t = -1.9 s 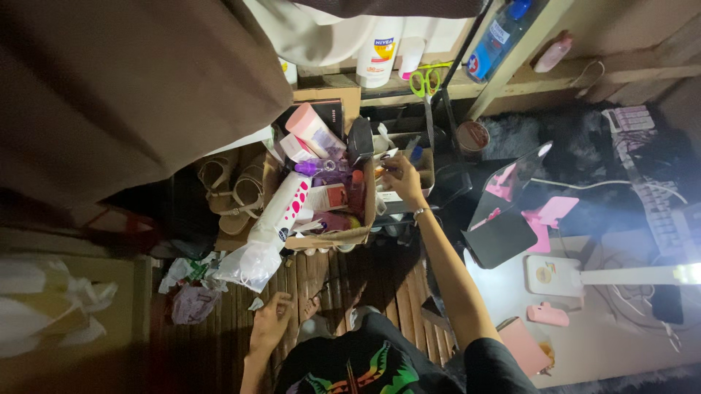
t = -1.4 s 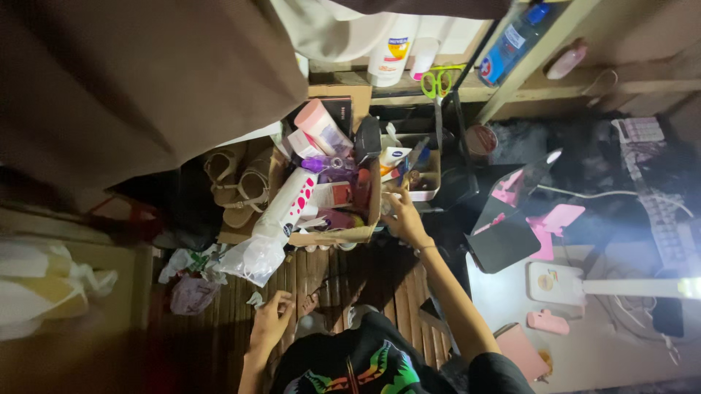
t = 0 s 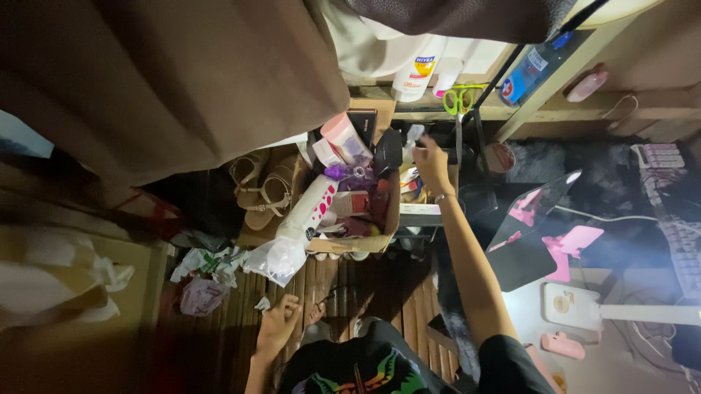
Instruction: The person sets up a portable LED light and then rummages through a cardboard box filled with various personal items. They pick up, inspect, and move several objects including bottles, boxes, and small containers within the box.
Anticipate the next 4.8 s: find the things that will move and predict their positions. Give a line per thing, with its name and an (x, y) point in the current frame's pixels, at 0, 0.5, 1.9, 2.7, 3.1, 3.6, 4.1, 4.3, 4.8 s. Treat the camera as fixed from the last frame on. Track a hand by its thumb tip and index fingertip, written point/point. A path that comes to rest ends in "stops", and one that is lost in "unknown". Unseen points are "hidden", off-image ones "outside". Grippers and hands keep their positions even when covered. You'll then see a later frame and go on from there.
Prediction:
white cotton pad pack with pink dots: (303, 218) (305, 220) (575, 335) (543, 298) stops
red-topped blister pack with gold item: (347, 204) (347, 204) (347, 204) (347, 204) (341, 216) (346, 203) (349, 204) (354, 215) (454, 162)
toothbrush with clear cap: (412, 140) (418, 125) stops
left hand: (300, 308)/(296, 302) (304, 269)/(290, 251) (407, 293)/(406, 269) (301, 264)/(302, 261) (299, 254)/(301, 250) (341, 210)/(330, 184) (329, 212)/(336, 214) (335, 220)/(341, 224) (322, 260)/(317, 256)
right hand: (418, 148)/(423, 139) (374, 172)/(383, 150) (530, 346)/(548, 357) (312, 243)/(321, 232) (358, 214)/(355, 207) (355, 243)/(361, 231) (368, 232)/(368, 214) (386, 221)/(377, 213) (476, 169)/(477, 164)

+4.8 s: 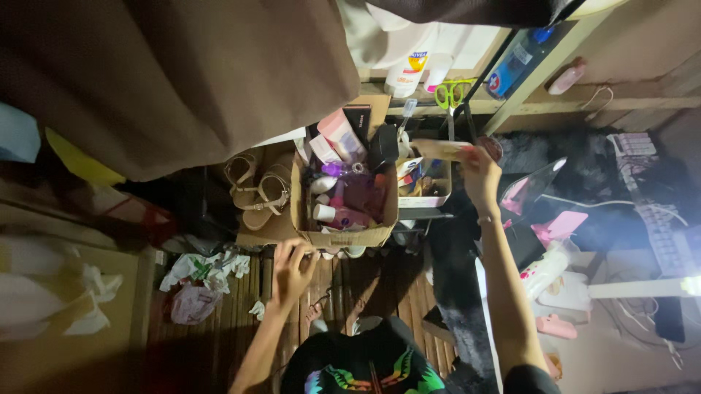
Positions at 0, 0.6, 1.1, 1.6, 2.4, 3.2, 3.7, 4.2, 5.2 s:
red-topped blister pack with gold item: (442, 150) (436, 178) (448, 263) (438, 274) (360, 239) (375, 161) (323, 101) (246, 13) (272, 26)
red-topped blister pack with gold item: hidden hidden hidden hidden (397, 252) (399, 164) (334, 108) hidden hidden
left hand: (318, 254)/(313, 250) (272, 290)/(270, 283) (295, 215)/(300, 205) (311, 216)/(309, 210) (356, 307)/(354, 244) (353, 120)/(347, 99) (106, 176)/(132, 135) (45, 208)/(68, 160) (242, 188)/(240, 163)
right hand: (465, 156)/(465, 151) (457, 165)/(457, 163) (477, 259)/(477, 261) (462, 264)/(461, 258) (420, 236)/(413, 237) (414, 139)/(419, 128) (353, 87)/(354, 69) (276, 15)/outside (317, 131)/(317, 99)

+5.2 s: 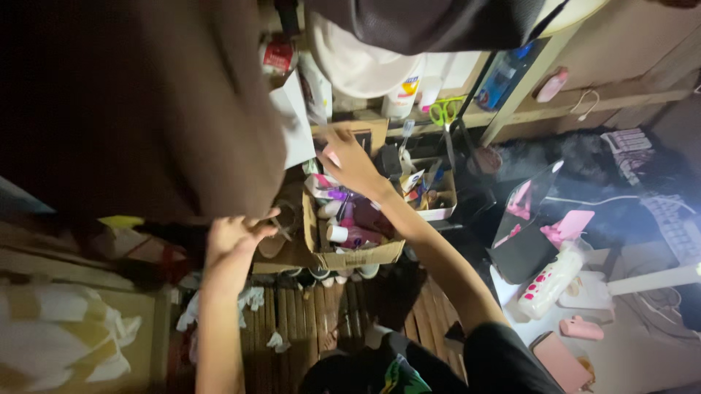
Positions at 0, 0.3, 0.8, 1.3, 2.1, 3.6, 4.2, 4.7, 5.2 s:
white hairbrush: (330, 209) (330, 209) (330, 209) (352, 223) (495, 253) (466, 253) (411, 205) (414, 223) (414, 223)
left hand: (256, 212)/(253, 190) (319, 218)/(311, 199) (327, 237)/(319, 222) (353, 236)/(361, 228) (391, 287)/(389, 255) (430, 293)/(428, 297) (373, 300)/(361, 274) (356, 286)/(345, 265) (364, 271)/(361, 265)
right hand: (321, 158)/(320, 129) (369, 227)/(368, 222) (361, 220)/(360, 214) (391, 219)/(385, 195) (494, 248)/(508, 237) (457, 271)/(447, 244) (411, 211)/(407, 200) (427, 213)/(418, 202) (370, 224)/(370, 225)

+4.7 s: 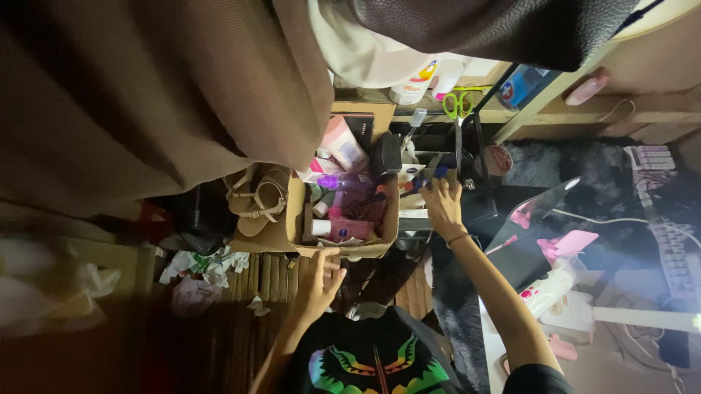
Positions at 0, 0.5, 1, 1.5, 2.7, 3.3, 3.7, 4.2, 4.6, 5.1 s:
coiled black cable: (370, 208) (381, 220) (392, 231) (577, 373) (556, 380) stops
pink bottle with white cap: (343, 230) (343, 230) (343, 230) (343, 230) (344, 229) (425, 272) (469, 287) (455, 282) (441, 281) (428, 289)
left hand: (345, 271)/(336, 249) (355, 258)/(352, 251) (338, 249)/(335, 236) (390, 260)/(390, 247) (349, 229)/(339, 217) (352, 211)/(348, 200) (335, 212)/(333, 197) (320, 202)/(327, 194) (331, 220)/(326, 208) (326, 210)/(318, 190)
right hand: (430, 201)/(422, 189) (368, 206)/(368, 206) (396, 244)/(394, 236) (550, 361)/(545, 360) (395, 261)/(396, 254) (420, 281)/(423, 262) (461, 286)/(468, 277) (445, 282)/(454, 269) (432, 283)/(441, 271) (419, 293)/(433, 277)

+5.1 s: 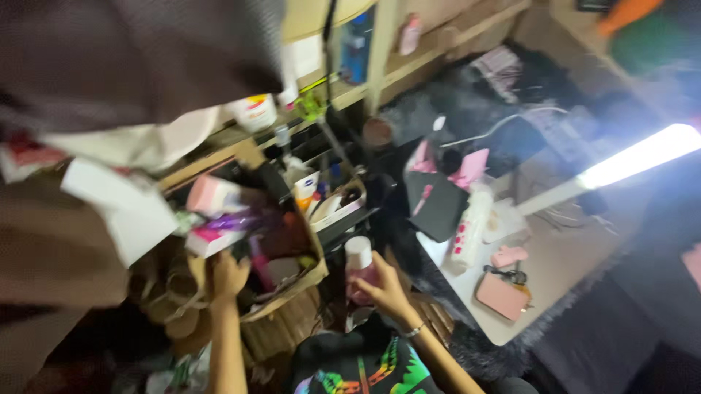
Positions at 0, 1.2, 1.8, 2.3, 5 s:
pink bottle with white cap: (360, 271) (362, 271) (355, 270) (297, 235) hidden
pink and white carton: (212, 239) (231, 241) (229, 291) (252, 309) hidden
left hand: (246, 256)/(227, 244) (241, 248)/(211, 235) (165, 276)/(210, 251) (206, 302)/(214, 279) unknown
right hand: (353, 280)/(357, 259) (350, 283)/(352, 264) (342, 286)/(342, 265) (292, 260)/(283, 234) unknown

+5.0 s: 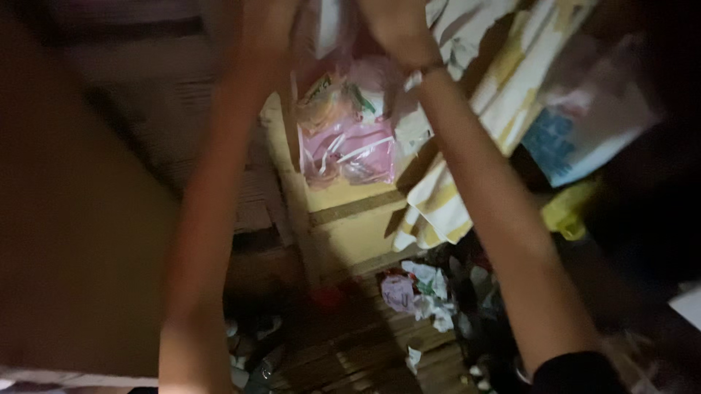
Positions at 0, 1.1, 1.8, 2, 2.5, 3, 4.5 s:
pink bottle with white cap: hidden (593, 387) (593, 387) (593, 387) (593, 387) (598, 378) outside
purple spray bottle: (545, 335) (545, 335) (545, 335) (545, 335) outside hidden hidden
right hand: (363, 26)/outside outside outside outside outside outside outside

